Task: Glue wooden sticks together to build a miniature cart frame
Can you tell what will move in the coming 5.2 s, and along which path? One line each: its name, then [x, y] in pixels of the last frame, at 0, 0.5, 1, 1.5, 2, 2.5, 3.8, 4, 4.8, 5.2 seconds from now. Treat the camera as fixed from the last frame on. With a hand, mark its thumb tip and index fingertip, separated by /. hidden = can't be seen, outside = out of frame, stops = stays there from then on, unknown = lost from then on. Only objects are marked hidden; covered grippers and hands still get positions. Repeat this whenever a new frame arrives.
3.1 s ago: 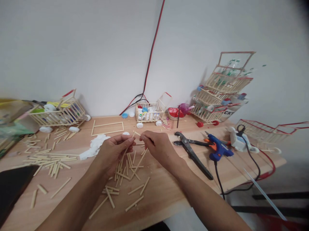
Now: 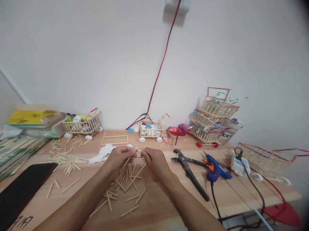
left hand: [139, 150]/[137, 154] [139, 151]/[137, 154] [140, 151]/[138, 155] [140, 151]/[137, 154] [140, 151]/[137, 154] [140, 151]/[137, 155] [140, 151]/[137, 154] [140, 151]/[137, 155] [140, 151]/[136, 151] [132, 143]/[133, 147]

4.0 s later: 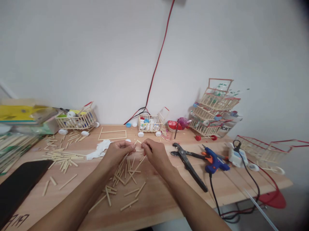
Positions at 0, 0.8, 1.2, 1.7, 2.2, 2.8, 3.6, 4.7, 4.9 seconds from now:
left hand: [138, 146]/[135, 150] [138, 146]/[134, 146] [129, 138]/[131, 142] [123, 133]/[117, 143] [128, 137]/[126, 146] [136, 147]/[135, 151] [136, 148]/[134, 152] stops

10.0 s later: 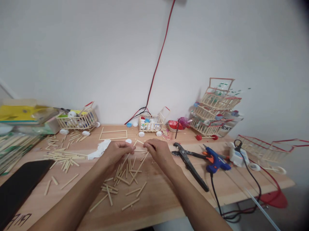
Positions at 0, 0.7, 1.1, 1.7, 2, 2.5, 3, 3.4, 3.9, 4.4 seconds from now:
left hand: [137, 147]/[133, 153] [138, 147]/[133, 152] [137, 147]/[133, 153] [137, 146]/[133, 153] [137, 147]/[133, 152] [138, 148]/[136, 148] stops

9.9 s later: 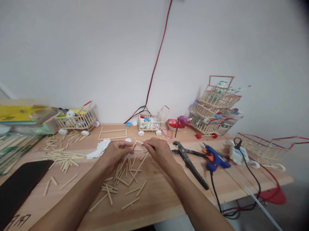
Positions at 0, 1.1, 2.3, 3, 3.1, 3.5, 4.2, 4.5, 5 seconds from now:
L-shaped wooden stick piece: [134, 144] [134, 144] [134, 145] [134, 144] [133, 143] [133, 139] [133, 136] stops
left hand: [137, 147]/[136, 146] [137, 148]/[136, 146] [137, 147]/[136, 146] [137, 147]/[135, 145] [136, 147]/[135, 144] [135, 143]/[134, 140] [133, 140]/[133, 135] stops
right hand: [145, 144]/[146, 151] [145, 145]/[146, 152] [145, 145]/[145, 151] [145, 145]/[145, 151] [145, 143]/[145, 150] [144, 141]/[143, 144] [146, 138]/[141, 137] stops

